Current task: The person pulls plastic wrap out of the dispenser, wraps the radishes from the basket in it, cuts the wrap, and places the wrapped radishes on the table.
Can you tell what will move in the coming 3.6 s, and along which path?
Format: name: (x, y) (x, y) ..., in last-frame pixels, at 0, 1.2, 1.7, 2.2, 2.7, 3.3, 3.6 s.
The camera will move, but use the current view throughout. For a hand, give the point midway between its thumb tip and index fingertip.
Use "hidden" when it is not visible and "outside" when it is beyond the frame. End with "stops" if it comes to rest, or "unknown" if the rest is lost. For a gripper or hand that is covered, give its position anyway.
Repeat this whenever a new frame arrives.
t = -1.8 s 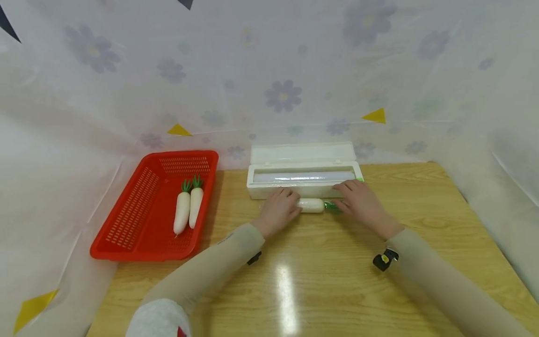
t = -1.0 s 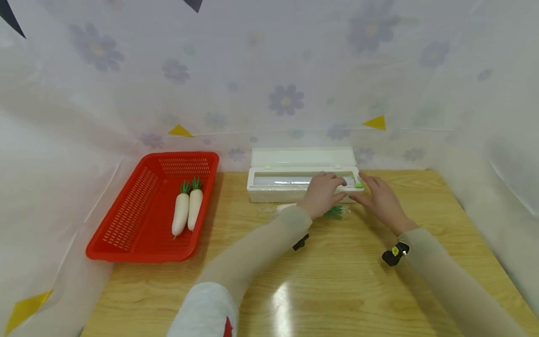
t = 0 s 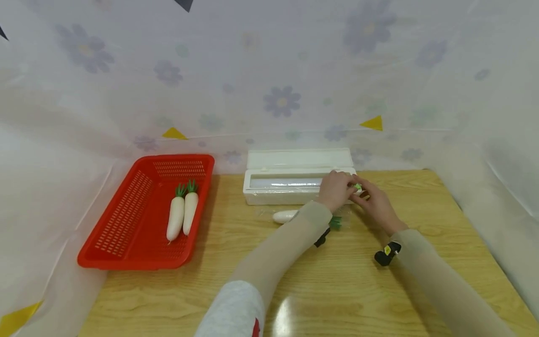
small green cutter slider: (358, 187) (332, 187) (294, 187) (267, 188) (254, 188) (249, 188) (249, 188)
left hand: (360, 186) (334, 188) (296, 188) (270, 188) (255, 188) (250, 188) (250, 188)

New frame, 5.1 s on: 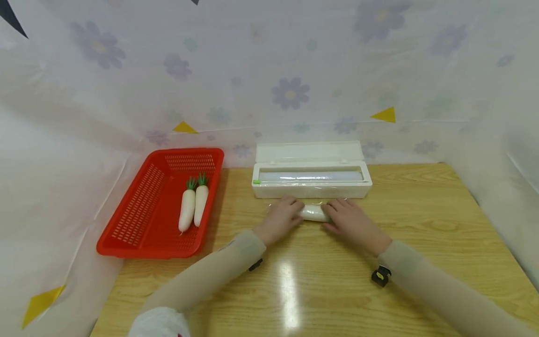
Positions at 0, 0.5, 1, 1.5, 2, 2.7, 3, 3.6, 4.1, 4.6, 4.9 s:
white radish with green leaves: (313, 213) (314, 212) (313, 215) (312, 218) (312, 230) (311, 235) (311, 234) (310, 232) (310, 227) (310, 224) (311, 223)
sheet of clear plastic wrap: (312, 208) (313, 207) (312, 210) (311, 212) (310, 221) (310, 227) (309, 227) (308, 227) (309, 225) (308, 222) (309, 221)
left hand: (307, 212) (305, 211) (302, 212) (302, 216) (303, 230) (302, 234) (302, 232) (300, 234) (297, 227) (294, 225) (293, 222)
right hand: (324, 217) (325, 215) (323, 216) (323, 220) (324, 230) (323, 238) (323, 235) (323, 233) (323, 228) (325, 224) (326, 223)

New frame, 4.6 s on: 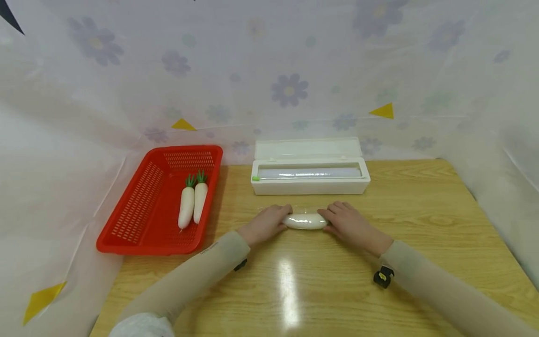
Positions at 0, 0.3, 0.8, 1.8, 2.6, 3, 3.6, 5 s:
white radish with green leaves: (309, 221) (310, 219) (309, 216) (308, 210) (310, 219) stops
left hand: (293, 221) (292, 219) (291, 217) (289, 210) (288, 220) (289, 218) (288, 221) (296, 220)
right hand: (324, 221) (325, 219) (324, 216) (324, 209) (326, 220) stops

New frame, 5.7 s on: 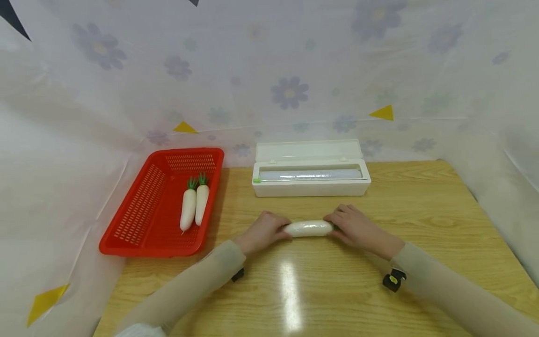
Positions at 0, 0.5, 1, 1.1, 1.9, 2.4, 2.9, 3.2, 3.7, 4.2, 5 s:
left hand: (296, 234) (294, 231) (293, 229) (292, 227) (283, 224) (278, 223) (291, 220) (294, 218) (298, 222) stops
right hand: (329, 227) (327, 227) (327, 225) (327, 225) (325, 224) (326, 224) (326, 224) (326, 223) (326, 222) (326, 222) (346, 222)

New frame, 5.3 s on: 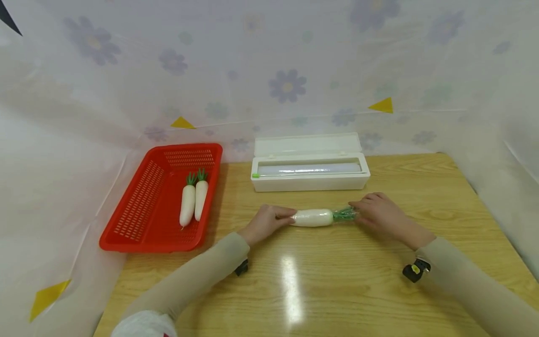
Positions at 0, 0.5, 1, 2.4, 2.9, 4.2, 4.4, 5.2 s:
white radish with green leaves: (318, 217) (318, 218) (318, 217) (317, 219) (314, 215) (315, 224) (316, 225) (322, 229)
sheet of clear plastic wrap: (318, 217) (318, 218) (318, 217) (317, 219) (314, 215) (315, 224) (316, 225) (322, 229)
left hand: (300, 216) (298, 216) (298, 216) (297, 217) (297, 217) (304, 229) (306, 228) (323, 239)
right hand: (355, 211) (359, 215) (356, 210) (354, 211) (349, 210) (346, 212) (344, 209) (327, 224)

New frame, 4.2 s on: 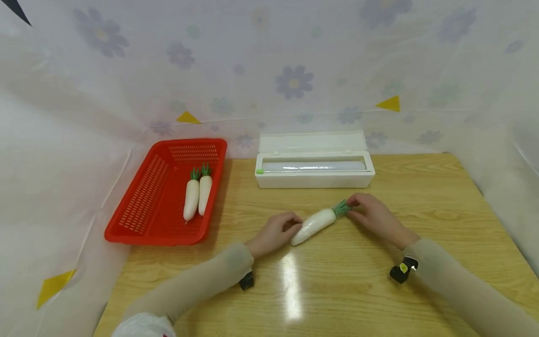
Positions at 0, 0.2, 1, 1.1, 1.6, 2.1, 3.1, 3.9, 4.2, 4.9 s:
white radish with green leaves: (318, 222) (319, 223) (325, 227) (326, 227) (329, 226) (353, 233) (441, 195) (447, 177) (444, 177) (441, 177)
sheet of clear plastic wrap: (318, 222) (319, 223) (325, 227) (326, 227) (329, 226) (353, 233) (441, 195) (447, 177) (444, 177) (441, 177)
left hand: (307, 227) (309, 226) (326, 237) (328, 239) (314, 238) (282, 221) (277, 216) stops
right hand: (349, 210) (348, 208) (330, 222) (330, 223) (332, 222) (355, 231) (449, 190) (454, 173) (451, 173) (448, 170)

